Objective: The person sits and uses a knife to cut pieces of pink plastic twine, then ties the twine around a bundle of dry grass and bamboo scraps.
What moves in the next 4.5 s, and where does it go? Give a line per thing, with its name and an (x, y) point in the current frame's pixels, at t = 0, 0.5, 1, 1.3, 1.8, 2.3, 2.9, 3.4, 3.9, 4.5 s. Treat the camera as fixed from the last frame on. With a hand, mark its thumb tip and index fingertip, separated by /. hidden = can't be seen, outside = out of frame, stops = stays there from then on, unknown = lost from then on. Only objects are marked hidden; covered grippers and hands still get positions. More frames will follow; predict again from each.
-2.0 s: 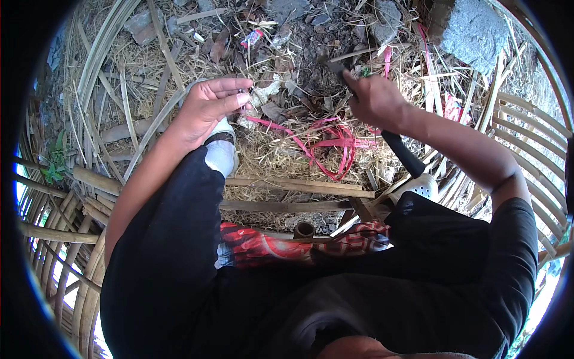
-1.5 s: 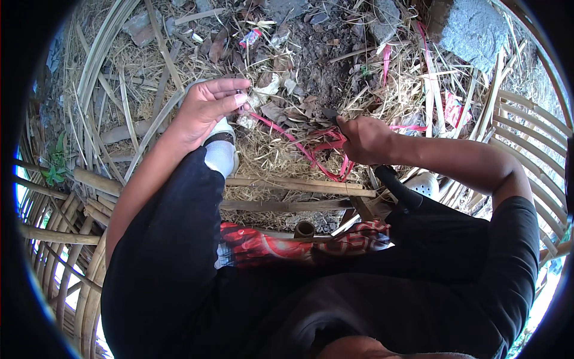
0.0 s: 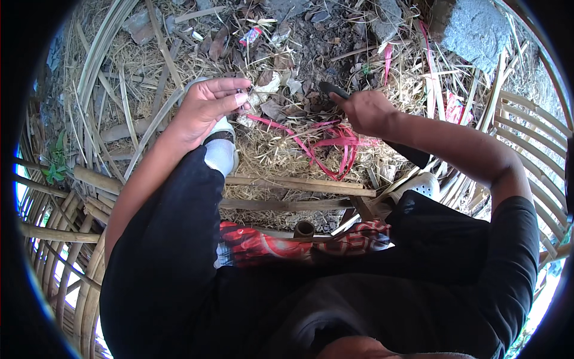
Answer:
large knife with black handle: (375, 124) (370, 108) (373, 137) (372, 162) (378, 133) (363, 81) (350, 100) (345, 108) (368, 41) (357, 67)
right hand: (357, 112)/(338, 96) (356, 100)/(334, 76) (358, 125)/(338, 104) (343, 139)/(327, 128) (354, 125)/(334, 107) (344, 63)/(328, 48) (324, 79)/(313, 66) (324, 103)/(307, 90) (354, 16)/outside (329, 42)/(325, 30)

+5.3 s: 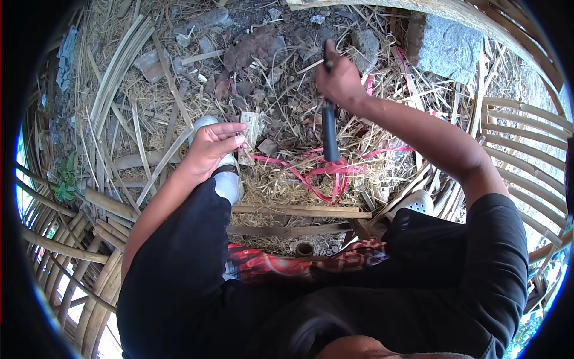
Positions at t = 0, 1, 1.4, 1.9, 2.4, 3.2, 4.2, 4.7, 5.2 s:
small bunch of nails: (242, 140) (252, 136) (250, 133) (239, 110) (244, 127) (251, 131) (239, 103) (245, 109) (243, 108)
small thin nail: hidden hidden hidden hidden hidden hidden (277, 71) (247, 96) (244, 97)
left hand: (238, 141)/(244, 127) (249, 138)/(254, 127) (246, 134)/(252, 122) (235, 114)/(243, 97) (242, 130)/(248, 112) (248, 133)/(256, 118) (237, 106)/(242, 84) (242, 113)/(248, 94) (239, 112)/(244, 92)
right hand: (317, 72)/(321, 59) (329, 29)/(329, 27) (347, 20)/(348, 15) (263, 90)/(267, 95) (306, 111)/(308, 113) (329, 29)/(329, 24) (285, 70)/(284, 73) (257, 97)/(256, 98) (253, 91)/(251, 88)

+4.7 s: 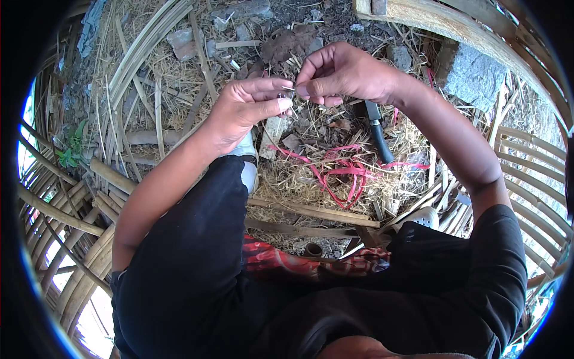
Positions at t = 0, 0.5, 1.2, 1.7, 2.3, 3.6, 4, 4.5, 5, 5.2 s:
large knife with black handle: (372, 109) (372, 109) (372, 109) (372, 109) (386, 71) (421, 122) (437, 123) (418, 119) (410, 129) (441, 110)
small bunch of nails: (285, 101) (283, 100) (284, 101) (285, 112) (285, 116) (276, 122) stops
angular grey stone: (394, 76) (394, 76) (394, 76) (394, 76) (394, 76) (394, 76) (394, 76) (359, 89) (348, 92) (348, 92)
rounded grey stone: (399, 57) (399, 57) (399, 57) (399, 57) (399, 57) (399, 57) (399, 57) (362, 67) (351, 72) (370, 63)
strip of pink plastic twine: (430, 79) (430, 79) (430, 79) (430, 79) (430, 79) (430, 79) (430, 79) (410, 89) (411, 79) (413, 81)
left hand: (282, 104)/(290, 87) (279, 102)/(286, 84) (278, 103)/(286, 91) (277, 113)/(284, 103) (274, 123)/(280, 111) (270, 124)/(274, 114) stops
right hand: (302, 91)/(299, 93) (297, 85)/(294, 81) (295, 92)/(296, 91) (344, 83)/(359, 94) (398, 97)/(398, 85) (427, 142)/(415, 121) (431, 134)/(425, 116) (423, 142)/(414, 122) (416, 147)/(407, 131) (440, 129)/(437, 111)

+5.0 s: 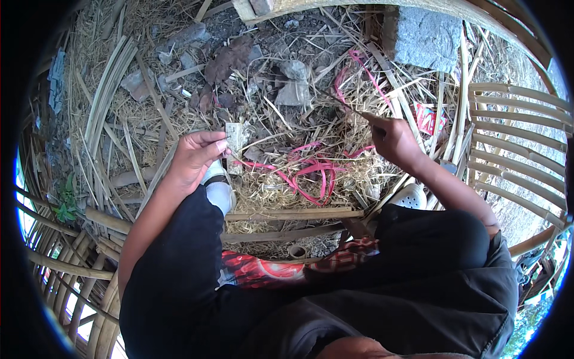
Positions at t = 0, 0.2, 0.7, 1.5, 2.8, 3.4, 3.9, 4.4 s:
large knife with black handle: (359, 114) (391, 84) (406, 100) stops
small bunch of nails: (226, 144) (226, 143) (223, 145) (221, 147) (227, 147) (283, 153) (291, 159) (298, 148)
small thin nail: hidden hidden hidden hidden (414, 75) (323, 129) (314, 126) (308, 145)
rounded grey stone: (294, 70) (312, 56) stops
strip of pink plastic twine: (353, 61) (359, 62) (352, 97) (344, 110) stops
left hand: (221, 146)/(223, 136) (221, 145)/(223, 136) (217, 148)/(219, 137) (215, 147)/(218, 137) (221, 147)/(223, 138) (277, 161)/(284, 125) (287, 169)/(294, 129) (297, 159)/(298, 138)
right hand: (380, 128)/(367, 114) (403, 103)/(395, 85) (403, 126)/(400, 107) (397, 115)/(403, 115) (414, 78)/(410, 81) (331, 131)/(327, 143) (324, 133)/(324, 130) (321, 154)/(321, 147)

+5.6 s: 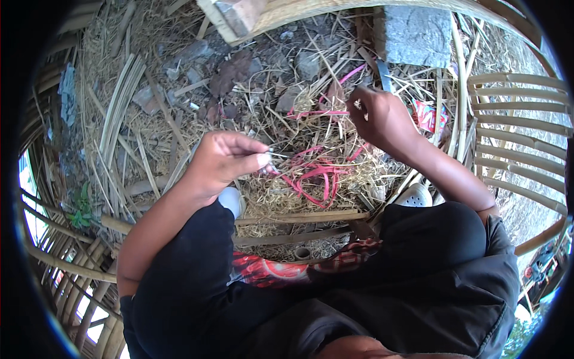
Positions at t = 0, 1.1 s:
large knife with black handle: (386, 88) (385, 127)
small bunch of nails: (274, 155) (236, 158)
strip of pink plastic twine: (330, 113) (342, 115)
left hand: (263, 160)/(267, 153) (230, 162)/(231, 152)
right hand: (354, 104)/(361, 100) (392, 136)/(383, 124)

